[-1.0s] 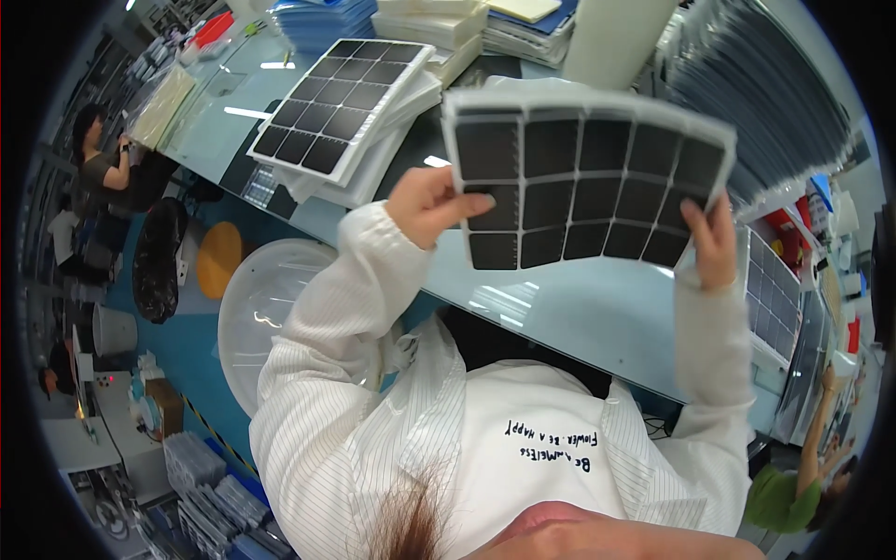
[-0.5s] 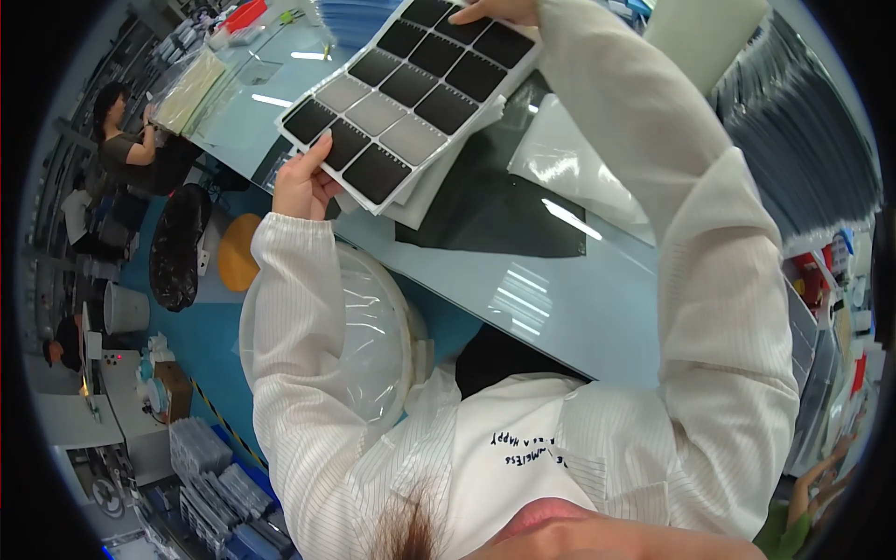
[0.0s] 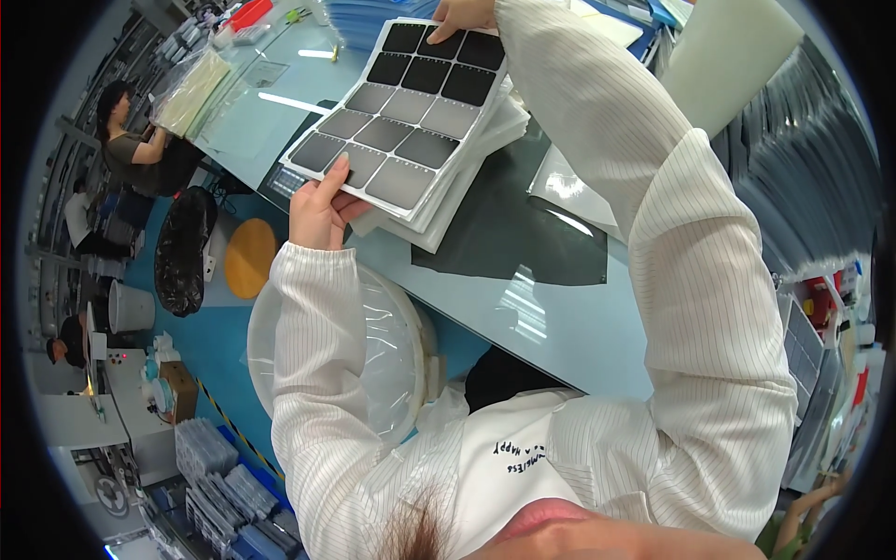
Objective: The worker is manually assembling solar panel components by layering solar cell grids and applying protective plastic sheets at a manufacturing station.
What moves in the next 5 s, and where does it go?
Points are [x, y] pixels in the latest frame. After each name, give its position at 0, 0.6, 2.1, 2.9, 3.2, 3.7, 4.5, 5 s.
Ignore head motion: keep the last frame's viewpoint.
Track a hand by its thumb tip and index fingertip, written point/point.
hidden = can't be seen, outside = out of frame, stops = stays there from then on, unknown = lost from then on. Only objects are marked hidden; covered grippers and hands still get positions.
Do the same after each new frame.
translucent white plastic sheet: [581, 189] [581, 189] [581, 189] [609, 145] [590, 170] [602, 196] [433, 138] [401, 128]
left hand: [341, 156]/[352, 157] [353, 162]/[351, 203] [381, 196]/[389, 235] [534, 160]/[531, 135] [485, 111]/[537, 111] [504, 169]/[492, 141] [316, 207]/[321, 190] [315, 162]/[280, 140]
right hand: [432, 45]/[440, 38] [440, 49]/[457, 46] [596, 164]/[584, 120] [669, 203]/[677, 169] [682, 216]/[694, 200] [697, 200]/[659, 173] [546, 55]/[535, 17] [467, 56]/[462, 28]

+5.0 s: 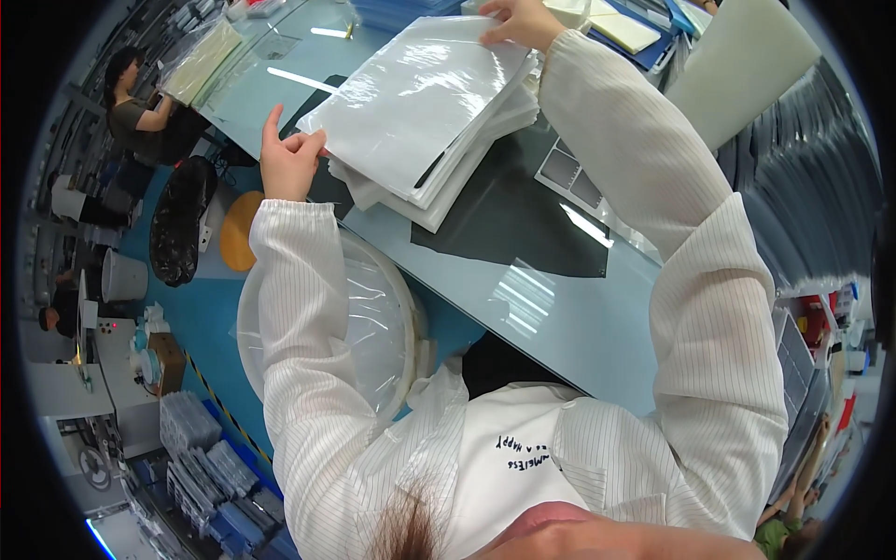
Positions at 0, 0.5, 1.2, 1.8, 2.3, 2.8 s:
translucent white plastic sheet: [414, 104] [423, 98] [418, 100] [436, 87] stops
left hand: [323, 129]/[289, 105] [367, 147]/[362, 124] [399, 163]/[395, 148] [379, 153]/[379, 142] [673, 324]/[677, 324] [739, 408]/[760, 400]
right hand: [489, 38]/[486, 11] [493, 35]/[477, 5] [499, 38]/[503, 21] [569, 74]/[569, 50] [775, 354]/[777, 346] [778, 335]/[780, 326]

